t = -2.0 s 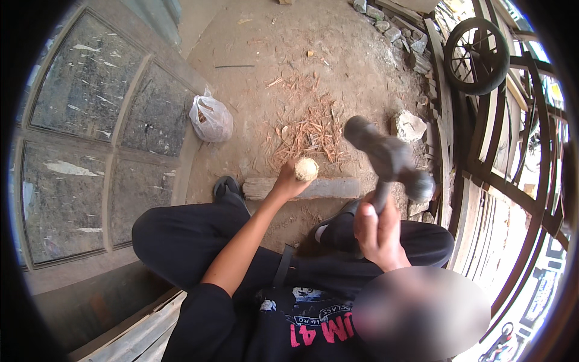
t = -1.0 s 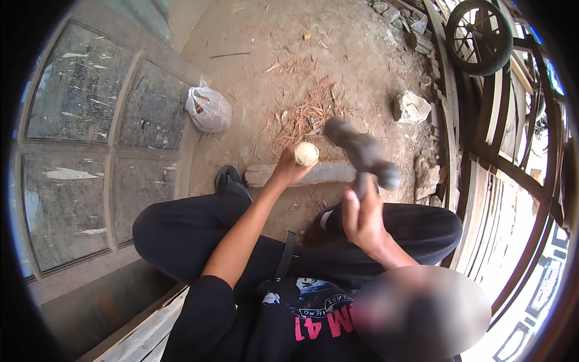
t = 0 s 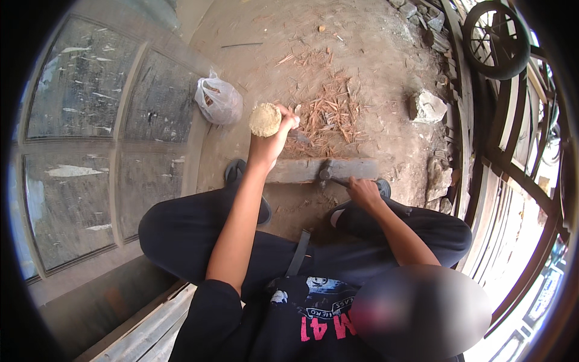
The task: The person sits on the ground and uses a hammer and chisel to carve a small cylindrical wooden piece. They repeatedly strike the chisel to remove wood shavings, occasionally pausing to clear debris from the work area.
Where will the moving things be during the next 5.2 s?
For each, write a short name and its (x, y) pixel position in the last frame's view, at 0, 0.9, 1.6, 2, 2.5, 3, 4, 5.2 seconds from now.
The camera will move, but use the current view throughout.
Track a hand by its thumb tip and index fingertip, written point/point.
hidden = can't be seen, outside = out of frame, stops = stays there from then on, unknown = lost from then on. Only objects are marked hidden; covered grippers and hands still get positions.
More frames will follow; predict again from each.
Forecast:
ball-peen hammer with dark grip: (347, 184) (353, 169) stops
chisel with round wooden handle: (266, 120) (242, 114) (229, 115) (235, 115) (231, 115) (229, 118) (226, 117) (226, 113)
left hand: (293, 118)/(292, 120) (269, 108)/(268, 109) (258, 102)/(258, 108) (265, 106)/(265, 107) (259, 106)/(259, 109) (256, 108)/(257, 108) (252, 107)/(253, 109) (255, 102)/(255, 104)
right hand: (348, 188)/(355, 183) (305, 198)/(303, 195) (286, 206)/(288, 207) (314, 150)/(320, 148) (315, 148)/(316, 147) (319, 133)/(319, 130) (307, 136)/(303, 130) (319, 107)/(321, 106)

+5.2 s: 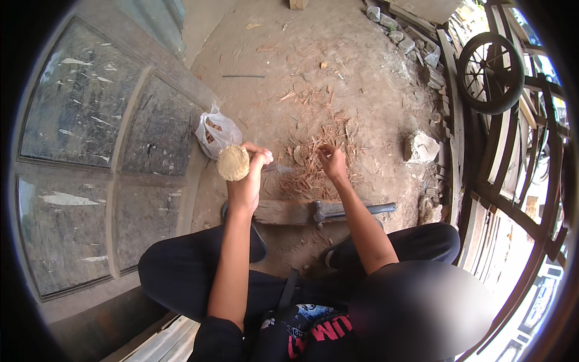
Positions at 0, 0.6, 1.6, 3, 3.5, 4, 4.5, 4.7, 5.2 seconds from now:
ball-peen hammer with dark grip: (344, 214) (344, 214) (350, 213) (366, 197) (339, 229) (358, 199) (367, 210) (364, 216) (364, 207)
chisel with round wooden handle: (234, 163) (259, 172) (293, 196) (300, 192) (300, 199) (297, 192) (272, 178) (261, 172) (252, 170)
left hand: (264, 154)/(264, 156) (282, 171)/(282, 174) (309, 193)/(303, 198) (313, 194)/(307, 194) (315, 196)/(310, 194) (312, 193)/(304, 196) (293, 175)/(291, 178) (286, 167)/(283, 169) (276, 162)/(276, 166)
right hand: (318, 151)/(320, 149) (296, 205)/(303, 202) (375, 210)/(370, 199) (370, 212)/(376, 210) (352, 246)/(362, 242) (362, 217)/(369, 217) (366, 223)/(369, 221) (370, 229)/(371, 225) (372, 207)/(368, 204)

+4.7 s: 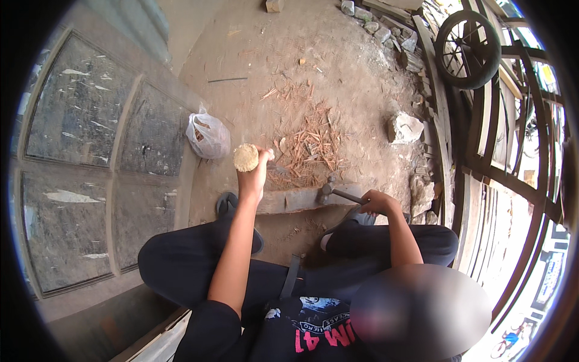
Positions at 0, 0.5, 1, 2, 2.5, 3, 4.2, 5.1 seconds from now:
chisel with round wooden handle: (246, 158) (236, 156) (230, 158) (233, 158) (232, 155) (225, 155) stops
left hand: (269, 152)/(266, 154) (258, 147)/(258, 151) (251, 149)/(251, 153) (253, 149)/(254, 152) (254, 147)/(255, 150) (244, 144)/(245, 148) stops
right hand: (362, 211)/(363, 208) (362, 190)/(358, 188) (287, 201)/(295, 199) (318, 161)/(316, 159) (323, 150)/(324, 149) (326, 150)/(326, 144) (302, 148)/(301, 144) (295, 157)/(298, 158)

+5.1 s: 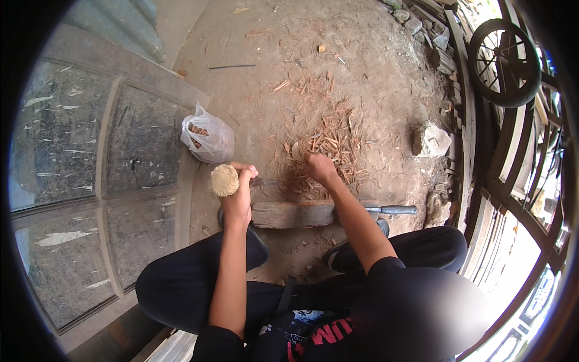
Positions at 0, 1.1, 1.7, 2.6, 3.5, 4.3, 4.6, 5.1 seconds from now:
ball-peen hammer with dark grip: (374, 210) (374, 210) (374, 210) (374, 210) (371, 210) (365, 221) (383, 211) (404, 211)
chisel with round wooden handle: (225, 180) (228, 178) (233, 175) (272, 182) (298, 193) (292, 202) (283, 191) (272, 204)
left hand: (251, 168)/(249, 171) (253, 167)/(252, 171) (257, 164)/(257, 169) (292, 182)/(289, 186) (326, 191)/(322, 195) (310, 200)/(307, 203) (309, 187)/(306, 191) (299, 198)/(295, 202)
right hand: (308, 162)/(310, 162) (310, 146)/(311, 144) (321, 144)/(319, 139) (334, 173)/(334, 172) (368, 207)/(367, 199) (359, 217)/(363, 215) (379, 204)/(383, 198) (393, 190)/(397, 185)

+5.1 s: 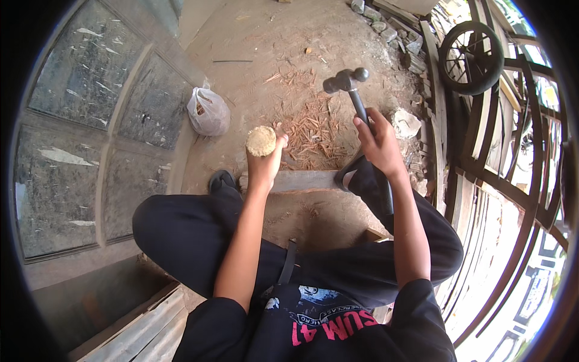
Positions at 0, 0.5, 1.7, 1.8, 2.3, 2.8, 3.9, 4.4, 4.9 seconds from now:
ball-peen hammer with dark grip: (360, 110) (344, 155) (353, 161) (353, 161) (352, 163) (350, 164) (334, 172) (358, 157) (357, 162)
chisel with round wooden handle: (261, 142) (277, 153) (290, 142) (280, 137) (291, 144) (294, 148) (300, 172) (292, 152) (298, 152)
left hand: (283, 137)/(281, 141) (294, 145)/(289, 152) (304, 148)/(298, 145) (297, 144)/(295, 141) (308, 145)/(301, 149) (306, 149)/(302, 152) (315, 169)/(309, 169) (308, 156)/(302, 157) (315, 154)/(312, 152)
right hand: (357, 121)/(361, 122) (340, 164)/(343, 171) (347, 174)/(346, 182) (346, 175)/(347, 183) (346, 176)/(347, 185) (344, 179)/(346, 187) (334, 192)/(344, 189) (350, 182)/(358, 185) (349, 184)/(355, 186)

